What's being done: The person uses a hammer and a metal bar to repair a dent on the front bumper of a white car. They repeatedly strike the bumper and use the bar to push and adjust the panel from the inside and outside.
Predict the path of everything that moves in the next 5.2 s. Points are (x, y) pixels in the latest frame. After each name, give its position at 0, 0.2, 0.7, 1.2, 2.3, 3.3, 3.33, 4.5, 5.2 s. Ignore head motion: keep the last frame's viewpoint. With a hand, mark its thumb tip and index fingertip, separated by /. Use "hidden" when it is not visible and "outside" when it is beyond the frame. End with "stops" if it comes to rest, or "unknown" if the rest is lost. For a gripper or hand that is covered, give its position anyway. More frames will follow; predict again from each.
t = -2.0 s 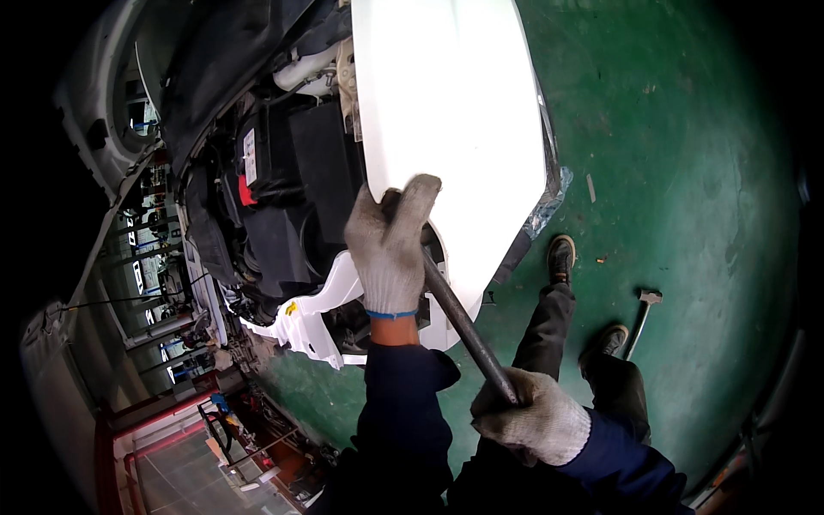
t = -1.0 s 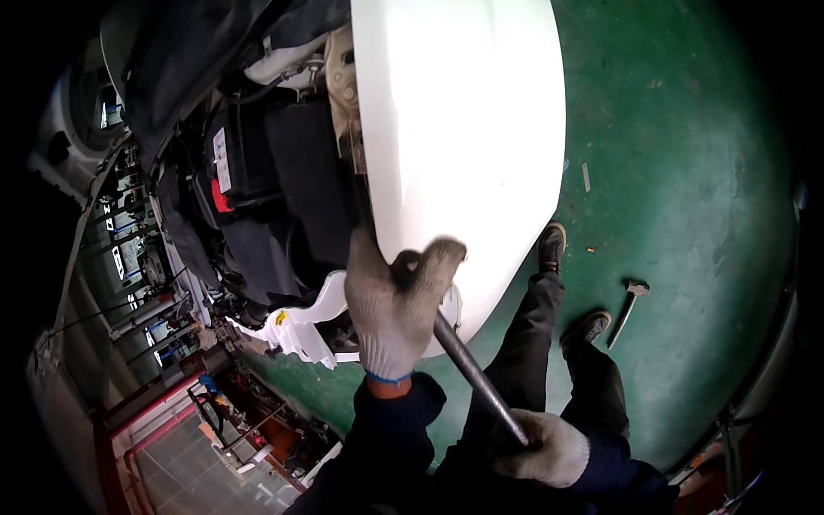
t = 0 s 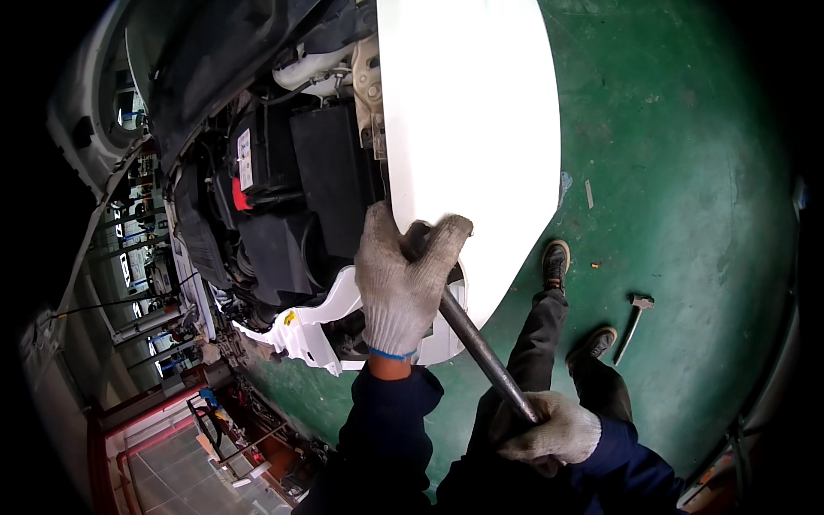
steel body hammer with long metal handle: (460, 322) (457, 332) (452, 332) (444, 395) (465, 318) (446, 291) (455, 299) (481, 330) (527, 382)
left hand: (463, 224)/(424, 226) (463, 230)/(427, 228) (458, 233)/(415, 223) (433, 371)/(419, 329) (403, 169)/(406, 171) (410, 174)/(422, 184) (409, 173)/(421, 184) (420, 207)/(436, 207) (420, 221)/(449, 212)
right hand: (503, 458)/(498, 446) (496, 462)/(491, 449) (490, 467)/(486, 455) (502, 478)/(500, 454) (448, 330)/(431, 307) (426, 295)/(410, 284) (431, 298)/(415, 285) (448, 329)/(438, 318) (495, 400)/(498, 373)

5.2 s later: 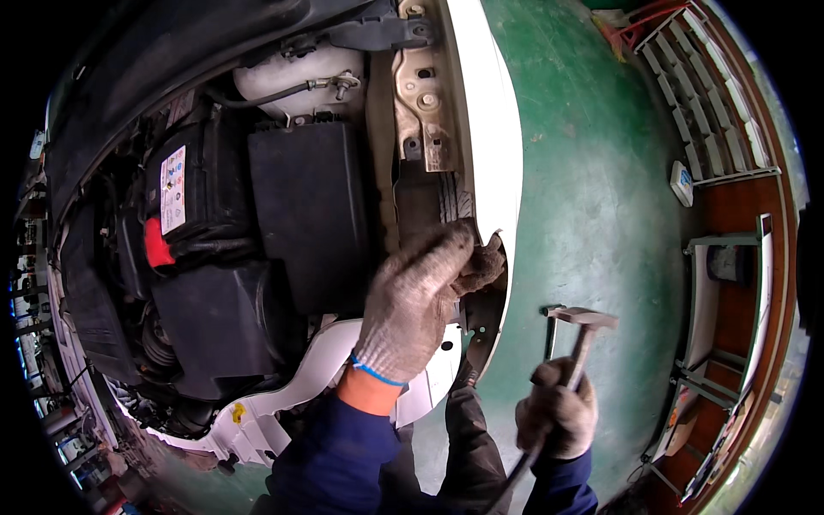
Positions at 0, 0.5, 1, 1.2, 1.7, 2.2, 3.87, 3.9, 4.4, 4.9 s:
steel body hammer with long metal handle: (578, 360) (594, 339) (563, 311) (554, 311) (619, 361) (532, 330) (509, 331) (507, 326) (538, 318) (550, 353)
left hand: (458, 241)/(473, 232) (454, 211)/(473, 204) (469, 224)/(485, 204) (490, 197)/(495, 231) (489, 197)/(488, 221) (453, 201)/(461, 198) (458, 204)/(451, 223) (456, 206)/(451, 226) (441, 221)/(439, 247) (403, 263)/(400, 257)
right hand: (561, 390)/(543, 372) (555, 364)/(557, 325) (527, 336)/(535, 310) (527, 345)/(536, 319) (553, 355)/(554, 321) (496, 367)/(512, 341) (504, 356)/(513, 308) (505, 352)/(513, 305) (533, 331)/(540, 286) (555, 377)/(543, 348)

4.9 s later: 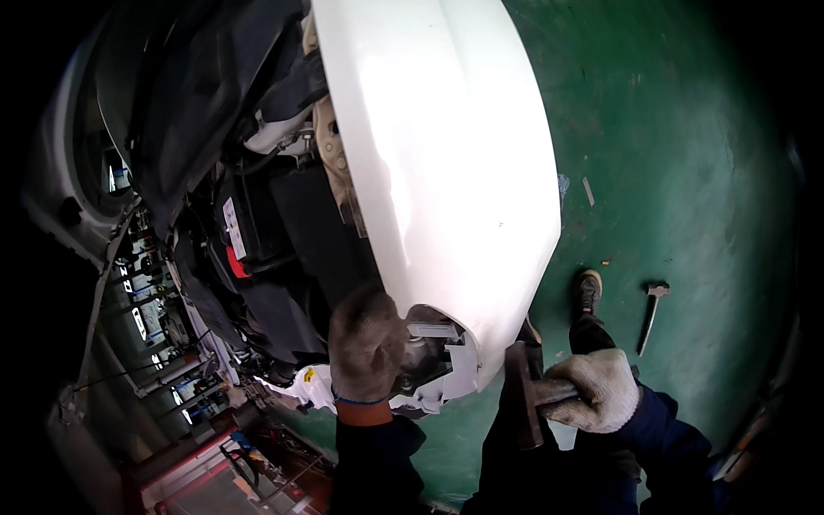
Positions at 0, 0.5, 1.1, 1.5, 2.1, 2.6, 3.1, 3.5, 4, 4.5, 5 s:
steel body hammer with long metal handle: (554, 390) (600, 349) (612, 352) (624, 349) (664, 358) (645, 346) (675, 347) (656, 326) (594, 299) (540, 279) (539, 273)
left hand: (379, 302)/(390, 288) (395, 272)/(365, 252) outside (494, 188)/(476, 104) (467, 49)/outside (523, 238)/(511, 156) (500, 212)/(474, 116) (499, 323)/(494, 245) (506, 284)/(497, 203) (500, 379)/(481, 342) (479, 303)/(461, 286)
right hand: (542, 420)/(552, 381) (587, 373)/(593, 361) (597, 367)/(602, 361) (608, 365)/(610, 360) (651, 359)/(650, 347) (633, 357)/(630, 352) (663, 349)/(656, 342) (643, 346)/(644, 319) (571, 331)/(566, 326) (520, 317)/(539, 309) (522, 312)/(542, 305)

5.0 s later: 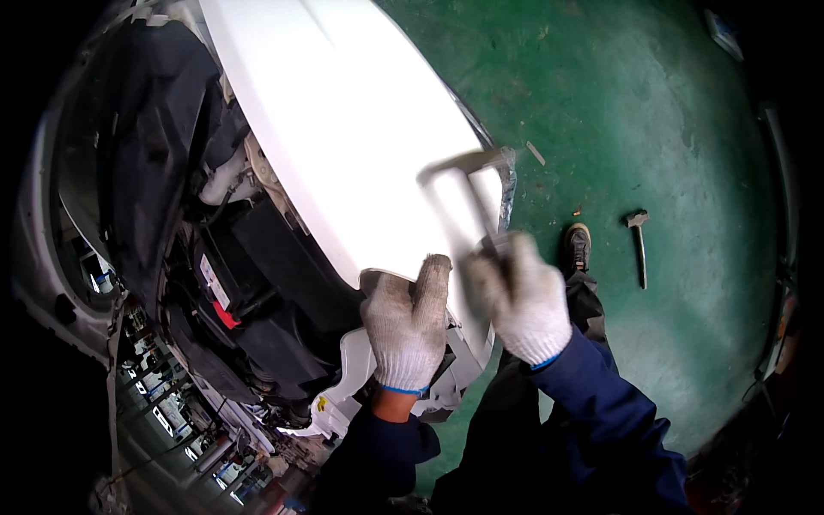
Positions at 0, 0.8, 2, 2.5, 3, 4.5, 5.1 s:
steel body hammer with long metal handle: (485, 221) (509, 212) (536, 291) (528, 314) (610, 313) (497, 263) (495, 289)
left hand: (440, 270)/(422, 263) (434, 266)/(419, 264) (493, 320)/(479, 328) (484, 328)/(476, 323) (428, 183)/(397, 112) (470, 358)/(470, 298) (459, 389)/(475, 342)
right hand: (482, 263)/(501, 251) (478, 257)/(495, 258) (514, 318)/(514, 312) (497, 347)/(512, 341) (590, 330)/(586, 323) (489, 292)/(501, 295) (491, 315)/(501, 317)

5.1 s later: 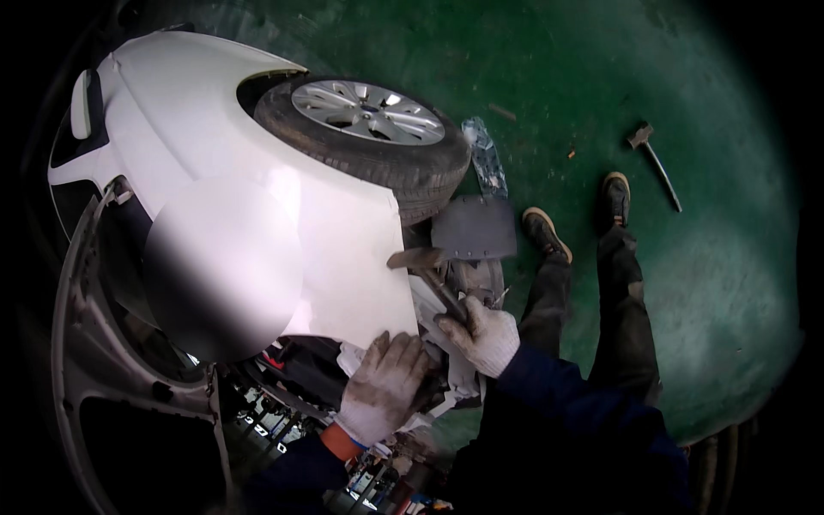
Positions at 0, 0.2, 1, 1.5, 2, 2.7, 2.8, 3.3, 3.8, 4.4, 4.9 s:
steel body hammer with long metal handle: (443, 294) (463, 284) (470, 284) (474, 285) (571, 244) (437, 67) (392, 64) (313, 117) (335, 82) (426, 49) (629, 22)
left hand: (423, 391)/(423, 351) (408, 350)/(390, 299) (420, 330)/(410, 318) (413, 328)/(410, 320) (384, 351)/(346, 328) (291, 140)/(265, 122) (310, 152)/(281, 129) (338, 195)/(312, 159) (343, 199)/(316, 163) (296, 140)/(274, 126) (405, 239)/(391, 203)
right hand: (439, 322)/(460, 316) (459, 313)/(479, 310) (458, 315)/(468, 306) (457, 317)/(468, 310) (551, 278)/(554, 266) (429, 109)/(438, 106) (384, 109)/(396, 111) (312, 138)/(337, 147) (328, 110)/(349, 126) (428, 66)/(436, 82) (625, 37)/(641, 57)

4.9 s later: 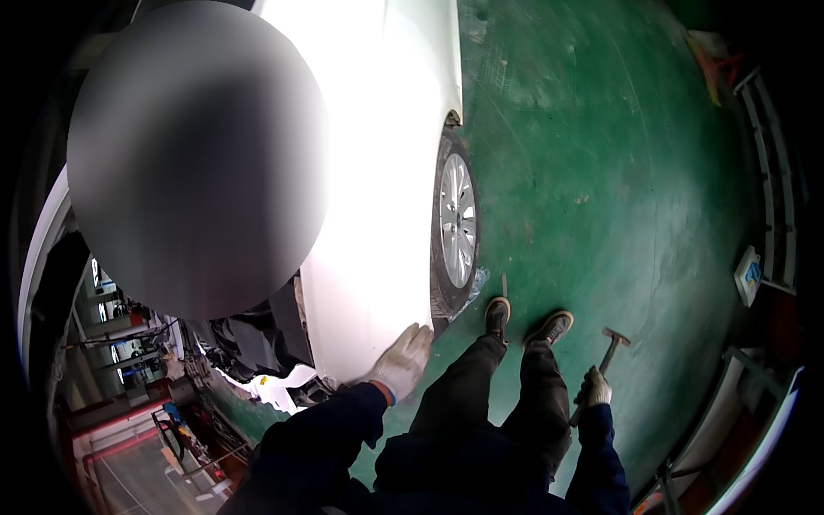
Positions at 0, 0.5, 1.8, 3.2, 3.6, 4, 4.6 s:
steel body hammer with long metal handle: (605, 363) (633, 374) (610, 356) (572, 182) (646, 146) (651, 148) (596, 141)
left hand: (419, 358)/(428, 331) (426, 202)/(409, 154) (426, 218)/(411, 168) (407, 148)/(394, 117) (440, 131)/(431, 101) (456, 153)/(451, 134) (521, 51)/(547, 57)
right hand: (594, 365)/(587, 377) (621, 381)/(617, 392) (599, 363)/(593, 372) (567, 189)/(570, 203) (644, 158)/(643, 168) (652, 156)/(653, 171) (610, 158)/(613, 162)

